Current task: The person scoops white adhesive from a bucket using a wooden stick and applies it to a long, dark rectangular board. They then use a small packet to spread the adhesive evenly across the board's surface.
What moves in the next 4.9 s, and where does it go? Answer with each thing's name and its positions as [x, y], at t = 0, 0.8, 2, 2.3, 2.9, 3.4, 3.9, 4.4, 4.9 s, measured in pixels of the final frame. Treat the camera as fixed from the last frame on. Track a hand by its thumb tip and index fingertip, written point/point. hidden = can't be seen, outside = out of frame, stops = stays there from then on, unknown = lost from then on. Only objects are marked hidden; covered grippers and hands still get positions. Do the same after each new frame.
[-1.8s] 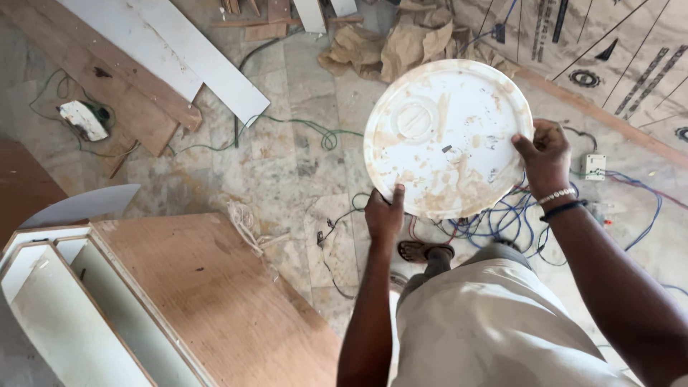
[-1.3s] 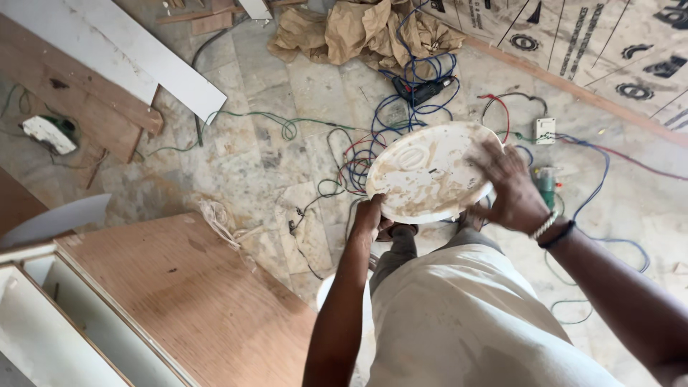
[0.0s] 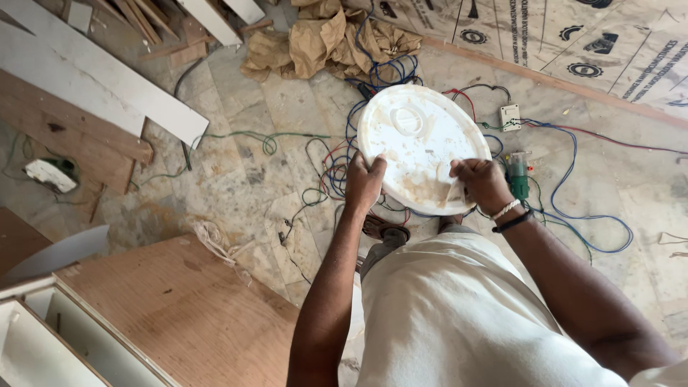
round white bucket lid: [424, 149] [388, 127] [409, 144] [426, 188] [441, 180] [531, 185] [529, 170] [488, 162] [434, 181]
left hand: [382, 157]/[378, 156] [342, 166]/[345, 165] [360, 154]/[365, 163] [378, 173]/[363, 182] [398, 188]/[399, 179] [451, 183]/[456, 180] [472, 187]/[469, 182] [439, 177]/[445, 181] [433, 192]/[432, 189]
right hand: [454, 161]/[453, 178] [460, 189]/[466, 142] [428, 203]/[421, 181] [458, 179]/[455, 162] [483, 167]/[472, 151] [548, 180]/[544, 159] [566, 172]/[563, 151] [520, 149]/[549, 116] [446, 185]/[444, 191]

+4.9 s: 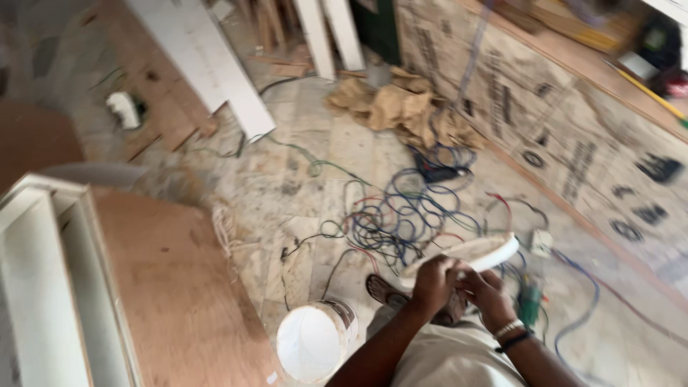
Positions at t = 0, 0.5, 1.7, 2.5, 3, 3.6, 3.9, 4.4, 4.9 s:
round white bucket lid: [462, 259] [417, 253] [369, 178] [388, 167] [402, 155] [430, 124] [445, 119] [472, 102] [471, 80]
left hand: [461, 267]/[460, 264] [403, 254]/[401, 262] [357, 218]/[366, 228] [394, 199]/[389, 196] [392, 197]/[388, 195] [431, 151]/[429, 152] [445, 139]/[440, 139] [383, 154]/[380, 156] [460, 142]/[448, 128]
right hand: [470, 270]/[465, 274] [412, 248]/[420, 257] [413, 157]/[414, 164] [405, 151]/[408, 160] [402, 151]/[406, 163] [445, 116]/[445, 126] [464, 116]/[463, 125] [520, 100]/[520, 112] [510, 81]/[504, 89]

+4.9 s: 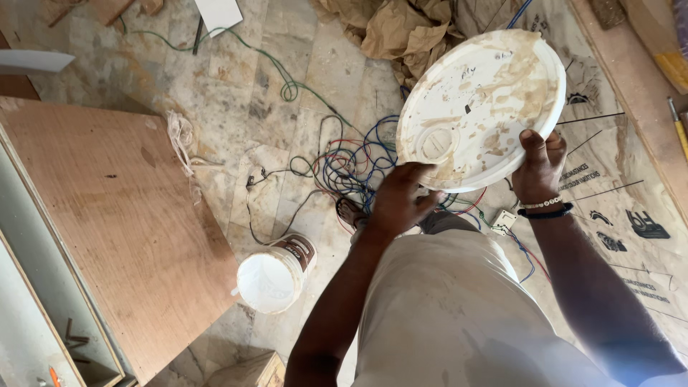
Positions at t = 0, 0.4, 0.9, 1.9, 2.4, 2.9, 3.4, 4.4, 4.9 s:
round white bucket lid: [480, 111] [451, 120] [507, 97] hidden hidden hidden hidden hidden hidden
left hand: [438, 195]/[430, 171] [461, 213]/[453, 199] [433, 175]/[434, 172] [387, 170]/[389, 165] [346, 116]/[337, 106] [237, 195]/[220, 190] [259, 347]/[264, 340] outside outside
right hand: [527, 134]/[518, 128] [513, 139]/[503, 132] [586, 128]/[565, 122] outside [333, 73]/[309, 91] [163, 213]/[190, 224] [145, 290]/[164, 296] outside outside

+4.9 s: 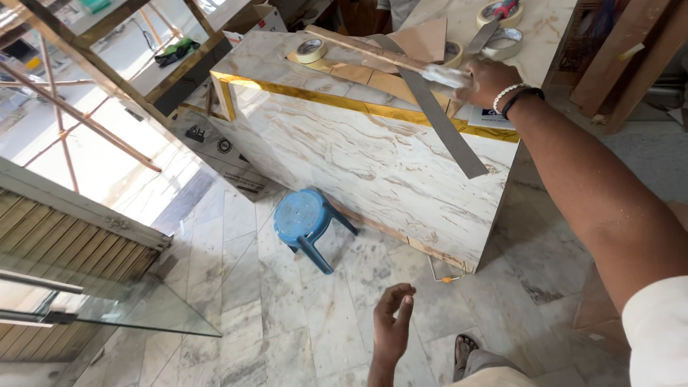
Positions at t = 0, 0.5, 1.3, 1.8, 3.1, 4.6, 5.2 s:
wooden glue stick: [389, 57] [329, 49] outside outside outside outside outside
left hand: [410, 303]/[410, 295] [326, 140]/[300, 112] outside outside outside outside outside
right hand: [460, 96]/[473, 76] [475, 85]/[478, 53] outside outside outside outside outside

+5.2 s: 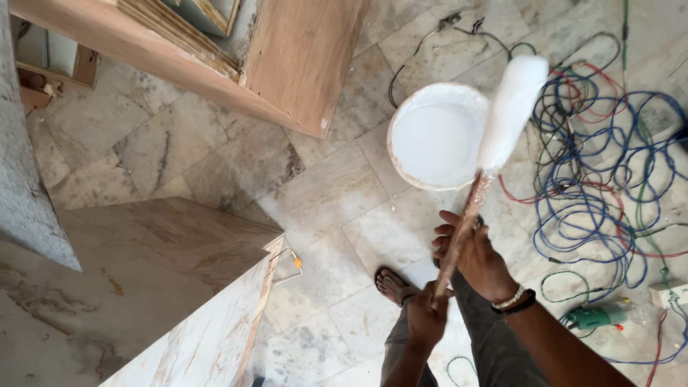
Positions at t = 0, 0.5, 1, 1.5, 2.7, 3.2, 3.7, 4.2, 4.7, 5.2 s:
wooden glue stick: [482, 183] [557, 155] outside outside outside outside outside outside outside outside
left hand: [443, 292]/[445, 287] [496, 270]/[494, 266] [350, 174]/[344, 144] [99, 163]/[131, 148] outside outside outside outside outside outside
right hand: [488, 229]/[439, 223] [561, 224]/[493, 202] outside/[252, 9] outside outside outside outside outside outside outside

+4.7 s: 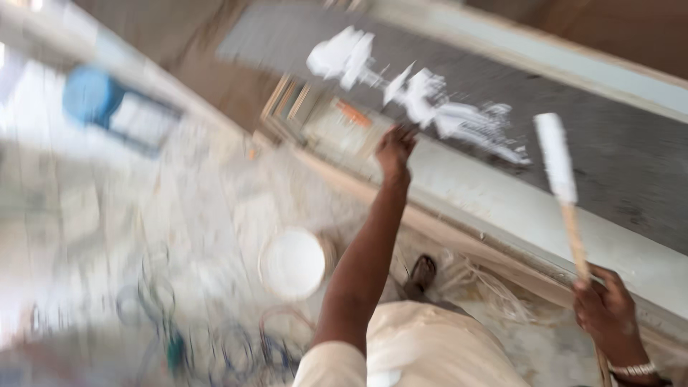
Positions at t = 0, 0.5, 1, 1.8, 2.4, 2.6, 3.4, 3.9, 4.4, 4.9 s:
wooden glue stick: [574, 236] [409, 295] [332, 280] [328, 282] [321, 309] [309, 313] [299, 292] [283, 293] [316, 286] [617, 243]
left hand: [393, 131]/[400, 128] [422, 308]/[451, 311] [337, 321]/[349, 314] [355, 292]/[361, 289] [365, 370]/[369, 376] [350, 377]/[351, 372] [339, 362]/[335, 351] [335, 347]/[332, 337] [353, 363]/[348, 351] [599, 358]/[594, 354]
right hand: [577, 284]/[579, 274] [409, 295]/[415, 308] [335, 284]/[336, 282] [335, 288]/[339, 288] [324, 329]/[322, 337] [314, 327]/[309, 342] [303, 336]/[310, 337] [288, 338]/[287, 335] [314, 379]/[296, 364] [618, 254]/[581, 256]

